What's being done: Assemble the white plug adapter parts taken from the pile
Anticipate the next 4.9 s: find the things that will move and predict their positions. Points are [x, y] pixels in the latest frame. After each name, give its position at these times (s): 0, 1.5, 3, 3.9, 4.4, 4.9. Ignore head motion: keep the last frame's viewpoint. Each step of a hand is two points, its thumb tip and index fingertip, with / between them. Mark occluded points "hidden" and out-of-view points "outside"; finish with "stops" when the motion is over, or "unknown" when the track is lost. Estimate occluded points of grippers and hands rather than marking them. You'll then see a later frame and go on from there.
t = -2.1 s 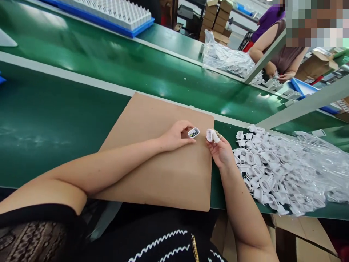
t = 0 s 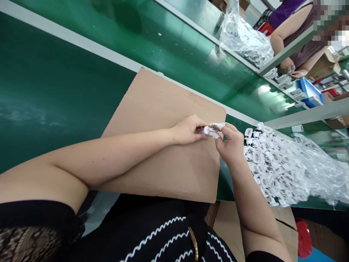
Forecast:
white adapter housing: [207, 131] outside stops
white two-pin plug cap: [213, 132] [134, 20] stops
left hand: [209, 137]/[208, 135] [210, 91]/[205, 90] [210, 131]/[209, 125] [209, 137]/[213, 125] [216, 137]/[216, 128] [214, 131]/[215, 127]
right hand: [217, 133]/[212, 133] [221, 127]/[210, 124] [288, 200]/[295, 197] [295, 168]/[292, 165] [273, 156]/[267, 151] [251, 132]/[249, 125]

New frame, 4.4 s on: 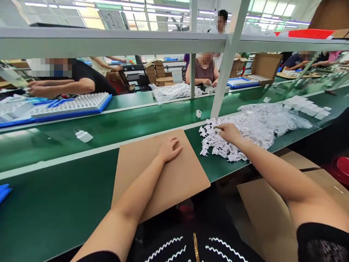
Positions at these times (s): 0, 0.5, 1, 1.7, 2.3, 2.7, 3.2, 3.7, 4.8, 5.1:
white adapter housing: [198, 114] [198, 114] [198, 114] [179, 120] [178, 151] [178, 151] [176, 152] [170, 152] [167, 138] [150, 122]
white two-pin plug cap: hidden [189, 125] [178, 134] [185, 119] [143, 140] [146, 144] [140, 149] [133, 132] [171, 127] [153, 118]
left hand: [181, 147]/[179, 142] [177, 145]/[177, 142] [170, 137]/[171, 135] [182, 121]/[182, 118] [175, 154]/[173, 148] [174, 154]/[173, 150] [173, 153]/[173, 153] [174, 153]/[174, 154] [169, 146]/[169, 144] [152, 126]/[148, 125]
right hand: [218, 131]/[216, 131] [199, 129]/[197, 126] [177, 149]/[173, 148] [182, 143]/[178, 142] [171, 143]/[174, 139] [171, 147]/[172, 142] [171, 149]/[171, 151] [178, 150]/[176, 152] [173, 148]/[172, 142] [171, 148]/[174, 155]

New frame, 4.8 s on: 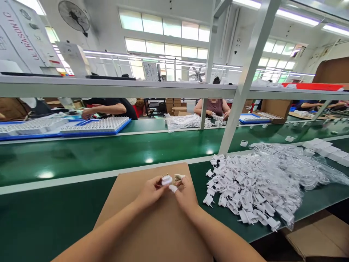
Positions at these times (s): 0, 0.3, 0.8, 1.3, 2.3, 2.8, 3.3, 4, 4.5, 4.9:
white adapter housing: [166, 180] [154, 153] [144, 153] [74, 164] stops
white two-pin plug cap: [168, 179] [156, 152] [143, 151] [70, 161] stops
white two-pin plug cap: hidden hidden hidden hidden hidden hidden hidden [207, 176] [172, 191] [175, 192]
left hand: [168, 184]/[169, 181] [156, 155]/[153, 153] [152, 154]/[141, 149] [175, 189]/[177, 186] [177, 191]/[172, 199] [175, 187]/[175, 195] [175, 188]/[171, 199] [176, 186]/[174, 198] [163, 177]/[166, 183] [168, 167]/[167, 170]
right hand: [171, 187]/[173, 180] [170, 186]/[172, 197] [170, 186]/[164, 187] [174, 186]/[167, 190] [183, 179]/[173, 182] [185, 175]/[177, 180] [201, 198]/[203, 185] [209, 183]/[203, 176] [174, 191]/[171, 187] [177, 192]/[173, 192]

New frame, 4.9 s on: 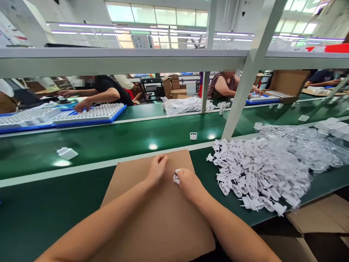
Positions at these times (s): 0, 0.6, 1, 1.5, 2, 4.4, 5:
white adapter housing: [193, 136] [185, 137] [153, 174] [147, 186] [138, 188] [74, 157] [74, 157]
white two-pin plug cap: [177, 178] [177, 176] [185, 162] [185, 166] [181, 174] [69, 154] [69, 154]
white two-pin plug cap: hidden hidden hidden hidden hidden [180, 170] [175, 187]
left hand: [168, 155]/[168, 157] [188, 140]/[187, 137] [167, 173]/[163, 167] [175, 183]/[172, 174] [173, 182]/[173, 178] unknown
right hand: [179, 179]/[175, 178] [178, 175]/[175, 171] [182, 163]/[184, 159] [176, 169]/[178, 162] [176, 176]/[166, 172] [184, 173]/[178, 164] [176, 191]/[175, 184]

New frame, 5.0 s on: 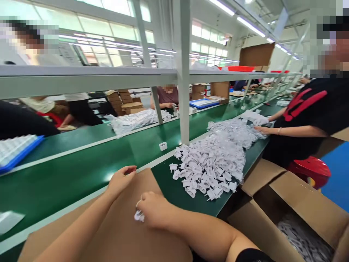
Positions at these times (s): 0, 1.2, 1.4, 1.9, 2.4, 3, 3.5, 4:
white adapter housing: [163, 146] [118, 211] [113, 216] [117, 214] [126, 208] [129, 205] [136, 201] [143, 197]
white two-pin plug cap: [139, 216] [156, 181] [157, 182] [156, 185] [160, 179] [159, 182] [160, 182] [157, 185]
left hand: [136, 171]/[136, 168] [134, 208]/[132, 201] [137, 209]/[133, 201] [137, 208]/[133, 206] [135, 210]/[134, 203] [133, 209]/[129, 214] [133, 209]/[130, 212] [135, 209]/[132, 209]
right hand: [142, 219]/[139, 212] [141, 189]/[141, 186] [135, 195]/[133, 190] [127, 204]/[119, 202] [126, 204]/[126, 197] [129, 202]/[119, 204] [136, 199]/[129, 203] [137, 200]/[128, 204]

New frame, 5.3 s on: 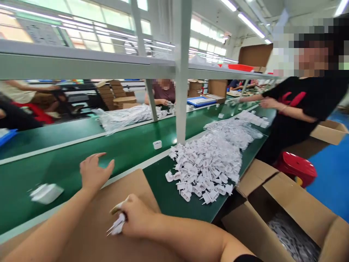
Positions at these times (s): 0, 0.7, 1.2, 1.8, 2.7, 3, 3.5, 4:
white adapter housing: [158, 145] [146, 152] [78, 242] [78, 247] [75, 250] [82, 244] [34, 189] [19, 203]
white two-pin plug cap: [117, 226] [129, 213] [110, 204] [69, 244] [66, 254] [81, 242] [39, 184] [7, 202]
left hand: [114, 159]/[106, 153] [148, 154]/[145, 151] [118, 218]/[117, 209] [121, 224]/[121, 214] [118, 224]/[117, 223] [120, 220]/[121, 207] [61, 183]/[51, 184] [106, 200]/[110, 194]
right hand: [115, 232]/[112, 215] [130, 213]/[127, 207] [122, 190]/[128, 186] [109, 214]/[114, 203] [117, 215]/[102, 221] [109, 218]/[109, 197] [114, 213]/[120, 201] [114, 205]/[112, 199]

